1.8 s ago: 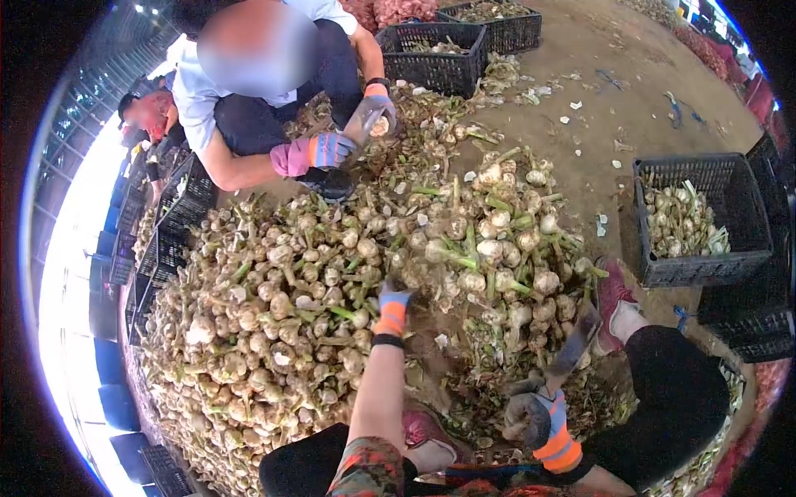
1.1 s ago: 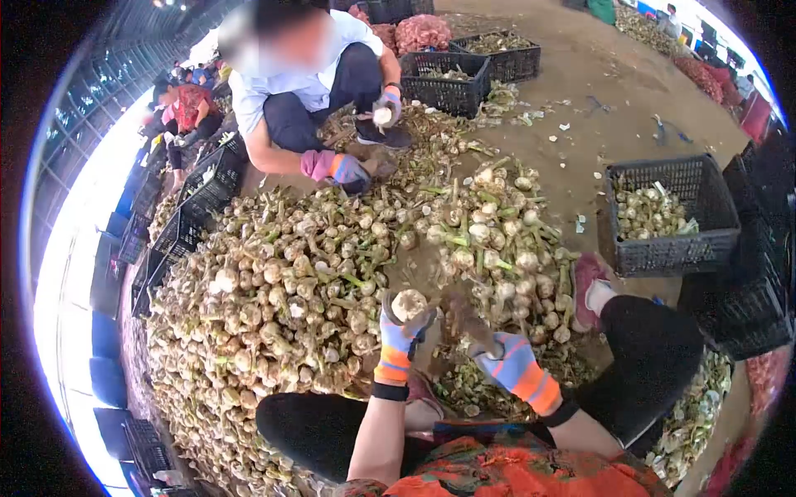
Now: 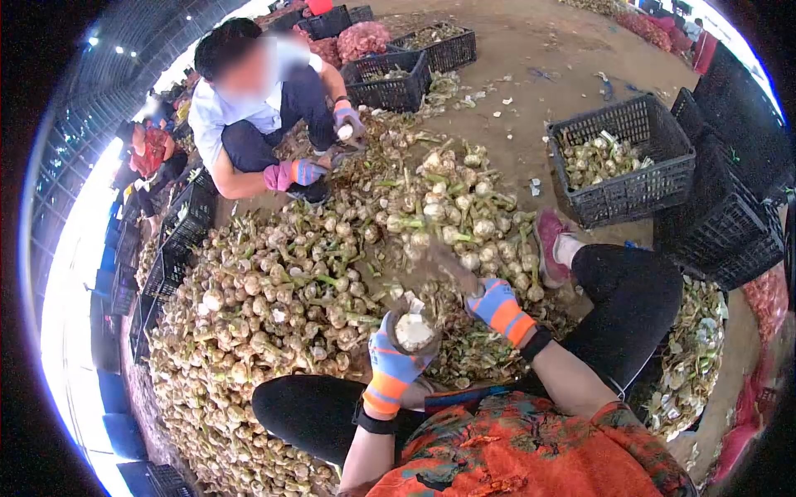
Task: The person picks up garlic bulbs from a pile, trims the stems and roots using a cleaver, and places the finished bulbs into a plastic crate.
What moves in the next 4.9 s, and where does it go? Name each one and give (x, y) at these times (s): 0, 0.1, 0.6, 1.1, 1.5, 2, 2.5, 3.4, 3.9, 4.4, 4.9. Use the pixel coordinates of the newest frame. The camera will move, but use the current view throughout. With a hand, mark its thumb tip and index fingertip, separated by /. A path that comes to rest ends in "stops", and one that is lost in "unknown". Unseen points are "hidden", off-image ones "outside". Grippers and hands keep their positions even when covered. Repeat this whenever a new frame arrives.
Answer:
steel cleaver: (453, 267) (460, 267) (438, 317) (525, 246) (511, 234) (553, 232) (427, 309) (413, 349) (450, 316) (499, 268) (507, 234)
garlic bulb: (413, 331) (399, 322) (389, 316) hidden hidden hidden hidden hidden hidden hidden hidden
garlic bulb: hidden hidden hidden hidden hidden (434, 285) (415, 293) (416, 324) (389, 314) hidden hidden
left hand: (434, 340)/(406, 308) (416, 327)/(402, 304) (417, 320)/(418, 318) (410, 290)/(401, 285) (427, 284)/(423, 279) (450, 289)/(421, 283) (408, 291)/(409, 282) (431, 331)/(416, 308) (393, 312)/(392, 307) (272, 324)/(273, 309) (407, 295)/(389, 281)
right hand: (464, 299)/(470, 292) (458, 300)/(461, 296) (447, 327)/(449, 319) (496, 276)/(485, 281) (479, 270)/(476, 270) (502, 264)/(501, 262) (461, 319)/(465, 308) (454, 354)/(457, 338) (449, 321)/(446, 316) (497, 272)/(490, 276) (473, 271)/(468, 274)

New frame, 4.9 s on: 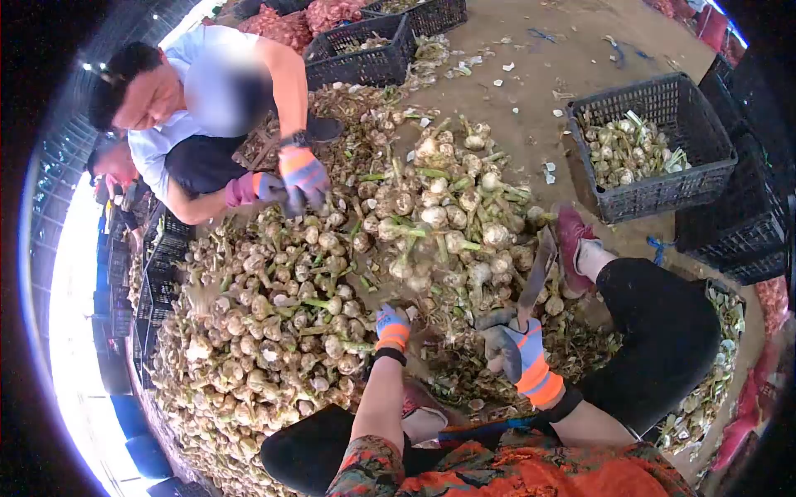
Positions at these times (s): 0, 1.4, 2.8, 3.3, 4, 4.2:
steel cleaver: (537, 276) (471, 311) (451, 320) (458, 347) (546, 277) (544, 277)
garlic bulb: (397, 307) (415, 407) (390, 404) (375, 416) hidden hidden
garlic bulb: hidden hidden hidden hidden (429, 278) (415, 292)
left hand: (409, 315)/(387, 299) (437, 405)/(417, 389) (415, 405)/(400, 388) (374, 421)/(373, 417) (421, 270)/(430, 266) (425, 297)/(431, 291)
right hand: (494, 328)/(487, 327) (488, 350)/(492, 338) (469, 364)/(477, 347) (473, 359)/(475, 354) (501, 329)/(497, 324) (499, 325)/(495, 321)

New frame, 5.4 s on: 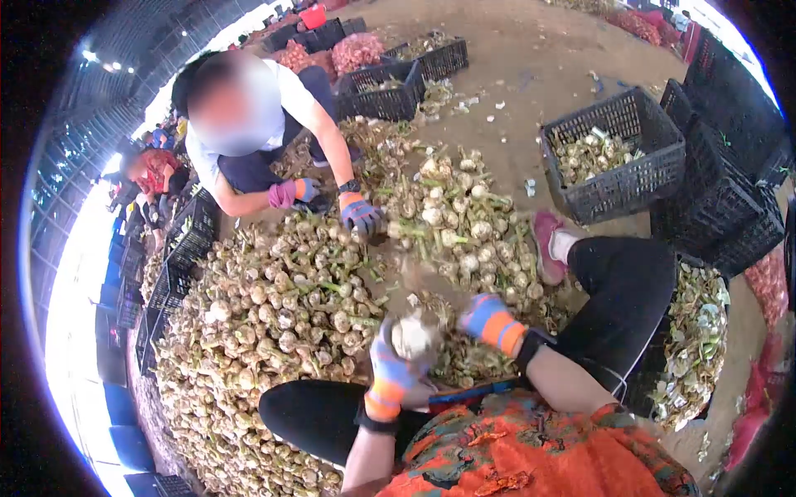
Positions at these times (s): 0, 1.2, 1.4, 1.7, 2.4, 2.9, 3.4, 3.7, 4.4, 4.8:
steel cleaver: (438, 286) (512, 230) (508, 233) (494, 234) (401, 346) (403, 359) (434, 309) (439, 318) (501, 232) (456, 256)
garlic bulb: hidden hidden (429, 263) (400, 271) (406, 318) (404, 329) (359, 306) (373, 305) hidden hidden
left hand: (436, 348)/(408, 319) (375, 264)/(374, 256) (436, 269)/(426, 257) (390, 267)/(396, 264) (417, 329)/(402, 304) (429, 341)/(400, 315) (359, 305)/(365, 302) (369, 303)/(377, 306) (404, 272)/(402, 265) (401, 257)/(387, 247)
right hand: (465, 318)/(472, 309) (484, 266)/(475, 267) (473, 266)/(468, 266) (464, 275)/(460, 272) (447, 352)/(447, 335) (443, 360)/(446, 346) (433, 333)/(432, 331) (439, 317)/(436, 314) (469, 267)/(468, 267) (450, 282)/(445, 283)

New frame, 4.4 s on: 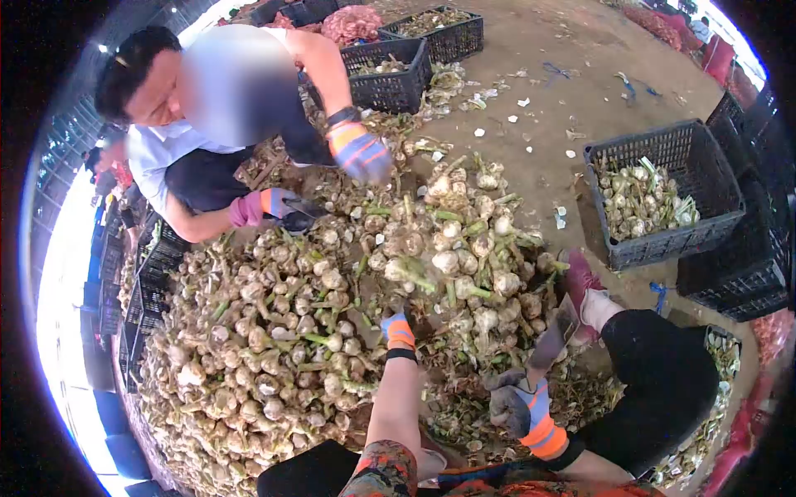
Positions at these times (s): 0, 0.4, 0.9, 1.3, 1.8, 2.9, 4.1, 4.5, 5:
steel cleaver: (553, 338) (494, 374) (425, 455) (433, 464) (478, 372) (458, 407) (559, 322) (557, 323) (566, 348)
garlic bulb: (396, 304) (394, 337) (445, 425) (447, 433) (419, 458) (411, 463) hidden hidden hidden
left hand: (404, 317)/(401, 307) (411, 343)/(391, 325) (447, 430)/(436, 407) (450, 443)/(436, 420) (447, 465)/(417, 441) (421, 459)/(421, 465) (378, 278)/(355, 267) (389, 305)/(381, 288) (488, 411)/(491, 392)
right hand: (508, 385)/(505, 380) (483, 408)/(477, 405) (480, 465)/(484, 444) (482, 474)/(485, 452) (493, 408)/(497, 395) (475, 412)/(477, 400) (511, 370)/(515, 363) (508, 370)/(510, 365) (509, 412)/(511, 400)

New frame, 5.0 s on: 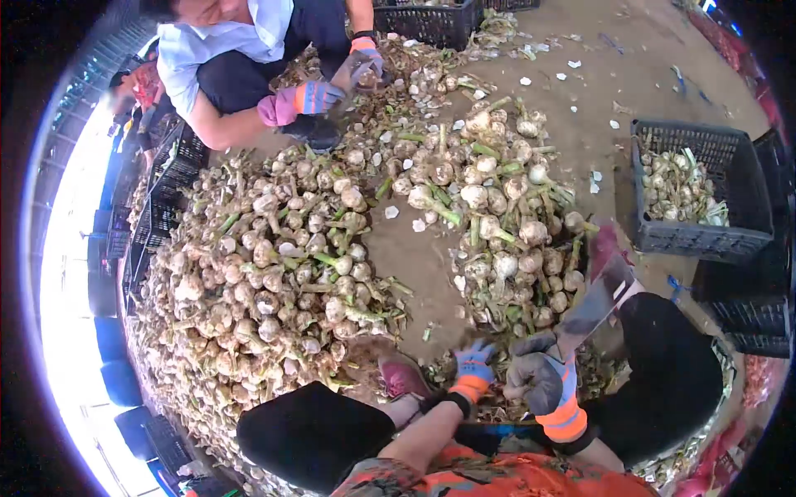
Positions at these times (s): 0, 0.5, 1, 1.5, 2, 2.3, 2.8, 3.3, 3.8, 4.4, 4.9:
steel cleaver: (595, 306) (702, 344) (665, 309) (669, 321) (476, 375) (440, 425) (438, 424) (506, 346) (478, 350) hidden hidden
garlic bulb: hidden hidden hidden (480, 268) (458, 337) (454, 392) (452, 405) (421, 419) (424, 411) hidden hidden
left hand: (488, 365)/(495, 345) (493, 273)/(469, 251) (440, 285)/(416, 270) (495, 273)/(472, 259) (445, 347)/(450, 317) (448, 394)/(453, 368) (471, 423)/(447, 390) (437, 429)/(411, 388) (405, 404)/(418, 411) (241, 370)/(267, 342) (342, 357)/(354, 351)
right hand: (523, 365)/(528, 351) (624, 373)/(629, 355) (610, 347)/(596, 352) (592, 362)/(593, 342) (515, 403)/(523, 383) (493, 445)/(502, 420) (483, 442)/(493, 419) (506, 387)/(513, 372) (481, 387)/(481, 385) outside unknown

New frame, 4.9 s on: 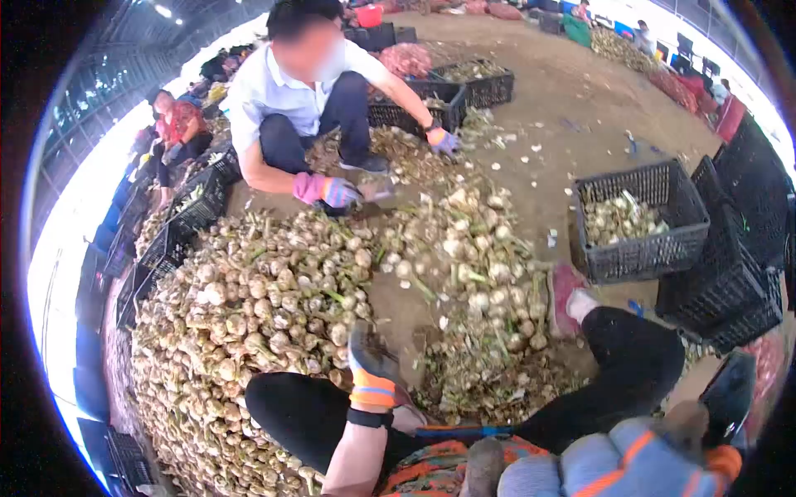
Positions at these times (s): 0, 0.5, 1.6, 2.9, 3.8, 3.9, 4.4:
steel cleaver: (729, 395) (560, 261) (509, 311) (426, 388) (443, 362) (440, 365) (502, 337)
garlic bulb: hidden (424, 324) (446, 323) (434, 362) (415, 345) (422, 345) (386, 341)
left hand: (356, 325)/(366, 322) (433, 323)/(430, 318) (452, 326)/(449, 313) (454, 377)/(439, 350) (425, 347)/(433, 344) (423, 351)/(437, 347) (386, 347)/(387, 342)
right hand: (527, 366)/(509, 332) (598, 302)/(606, 292) (523, 344)/(526, 334) (463, 398)/(470, 379) (459, 379)/(459, 370) (458, 382)/(460, 369) (503, 333)/(504, 336)

